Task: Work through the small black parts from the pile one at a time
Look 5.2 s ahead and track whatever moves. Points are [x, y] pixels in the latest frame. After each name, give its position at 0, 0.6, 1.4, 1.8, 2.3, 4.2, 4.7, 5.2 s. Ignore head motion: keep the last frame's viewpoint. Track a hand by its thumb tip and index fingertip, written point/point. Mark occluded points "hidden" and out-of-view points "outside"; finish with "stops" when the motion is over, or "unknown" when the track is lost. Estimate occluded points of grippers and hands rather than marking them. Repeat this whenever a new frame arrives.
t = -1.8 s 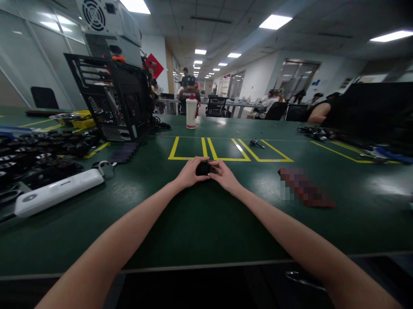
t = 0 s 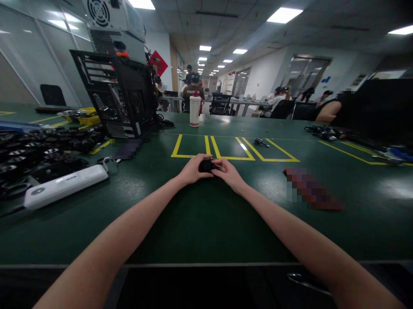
small black rounded mouse-like part: [205, 167] [205, 166] [206, 165] [206, 164] [212, 164] [56, 219] [70, 215] [85, 212]
left hand: [213, 176]/[213, 157] [212, 176]/[213, 157] [213, 175]/[212, 156] [213, 173]/[212, 156] [215, 166]/[210, 153] [73, 213]/[68, 201] unknown
right hand: [213, 170]/[213, 164] [213, 169]/[213, 163] [213, 167]/[213, 160] [213, 167]/[214, 161] [214, 170]/[216, 161] [193, 224]/[190, 203] [201, 239]/[195, 220] [200, 254]/[187, 239]

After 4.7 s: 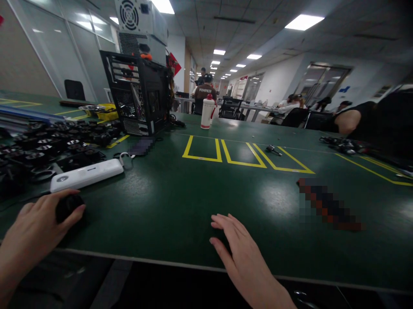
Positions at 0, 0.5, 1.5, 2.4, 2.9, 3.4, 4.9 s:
small black rounded mouse-like part: [93, 206] [107, 204] [213, 177] [213, 176] [215, 174] [219, 171] [219, 172]
right hand: [214, 243]/[208, 223] [217, 259]/[204, 242] [222, 182]/[219, 176] [223, 181]/[220, 172] [224, 177]/[220, 169] [227, 172]/[224, 165] [226, 173]/[225, 167]

